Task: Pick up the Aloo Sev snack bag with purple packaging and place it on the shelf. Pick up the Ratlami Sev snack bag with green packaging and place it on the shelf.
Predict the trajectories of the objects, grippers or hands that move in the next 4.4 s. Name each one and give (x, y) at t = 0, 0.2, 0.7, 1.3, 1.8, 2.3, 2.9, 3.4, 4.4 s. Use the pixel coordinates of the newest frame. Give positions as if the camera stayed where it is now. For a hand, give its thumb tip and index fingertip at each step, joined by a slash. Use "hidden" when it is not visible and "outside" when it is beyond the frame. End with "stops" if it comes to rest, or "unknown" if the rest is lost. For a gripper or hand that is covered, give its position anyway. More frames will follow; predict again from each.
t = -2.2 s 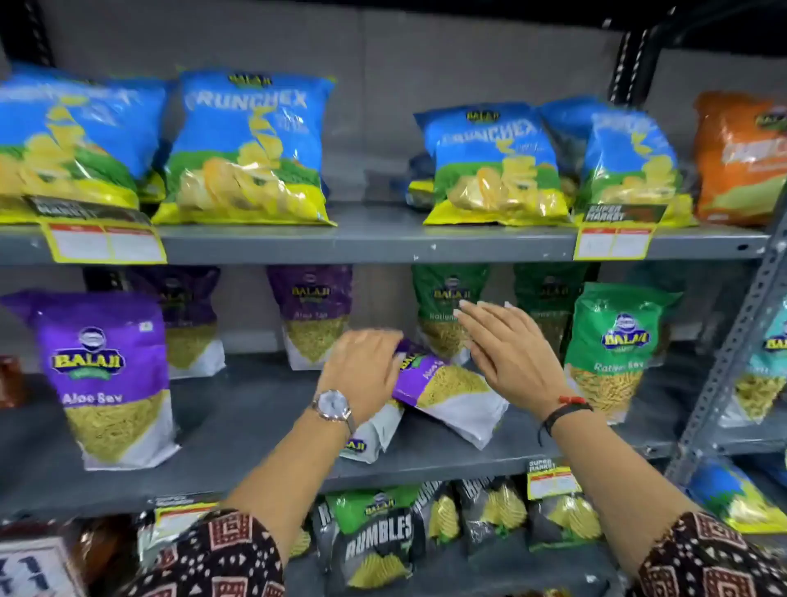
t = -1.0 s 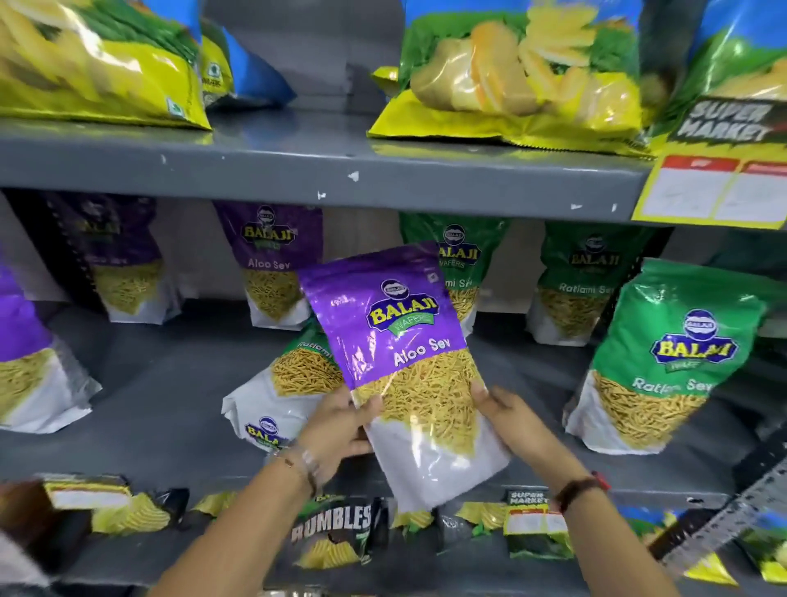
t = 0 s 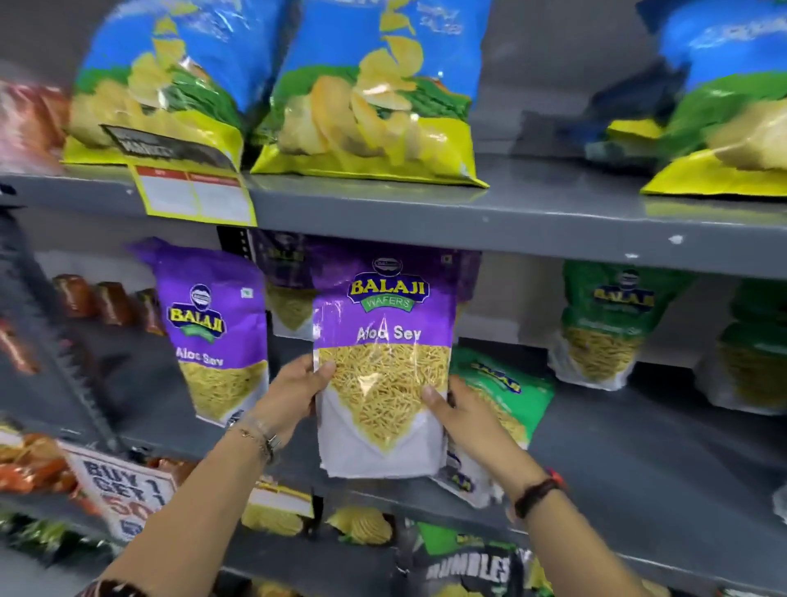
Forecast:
purple Balaji Aloo Sev bag: (384, 354) (363, 337) (362, 340) (352, 333) stops
green Balaji Ratlami Sev bag: (494, 416) (494, 416) (494, 416) (475, 418) (493, 451) (592, 507) (594, 379) (571, 382) (673, 397)
left hand: (336, 361)/(347, 367) (320, 337)/(327, 341) (321, 359)/(328, 348) (457, 393)/(432, 410) (467, 466)/(449, 463) (534, 588)/(527, 522) (549, 446)/(530, 405) (535, 482)/(510, 450) (627, 506)/(586, 467)
right hand: (420, 383)/(414, 374) (389, 352)/(390, 344) (391, 366)/(397, 352) (510, 427)/(514, 440) (518, 481)/(532, 475) (623, 591)/(641, 531) (604, 442)/(617, 396) (592, 494)/(600, 447) (683, 514)/(697, 468)

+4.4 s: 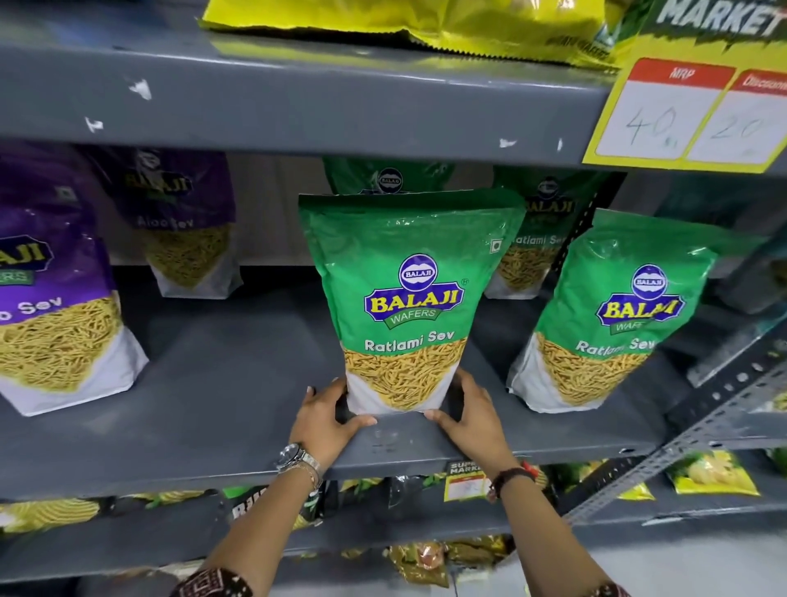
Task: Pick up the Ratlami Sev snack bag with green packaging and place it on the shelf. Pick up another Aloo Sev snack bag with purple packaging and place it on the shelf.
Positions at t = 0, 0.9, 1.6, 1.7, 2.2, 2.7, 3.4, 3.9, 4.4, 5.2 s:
purple Balaji Aloo Sev bag: (47, 286) (47, 286) (47, 286) (47, 286) (47, 286) (47, 286) (46, 289) (117, 302) (128, 304) (138, 306)
left hand: (375, 415)/(348, 385) (377, 420)/(352, 384) (375, 419)/(351, 383) (371, 419)/(348, 385) (366, 419)/(345, 388) (353, 417)/(328, 370) (39, 393)/(11, 366) (63, 426)/(81, 380) (87, 423)/(76, 382) (95, 430)/(85, 385)
right hand: (426, 408)/(445, 363) (427, 414)/(450, 378) (424, 416)/(451, 375) (422, 418)/(447, 375) (417, 416)/(441, 378) (426, 403)/(465, 363) (103, 395)/(163, 324) (132, 415)/(175, 370) (133, 426)/(183, 382) (140, 430)/(190, 386)

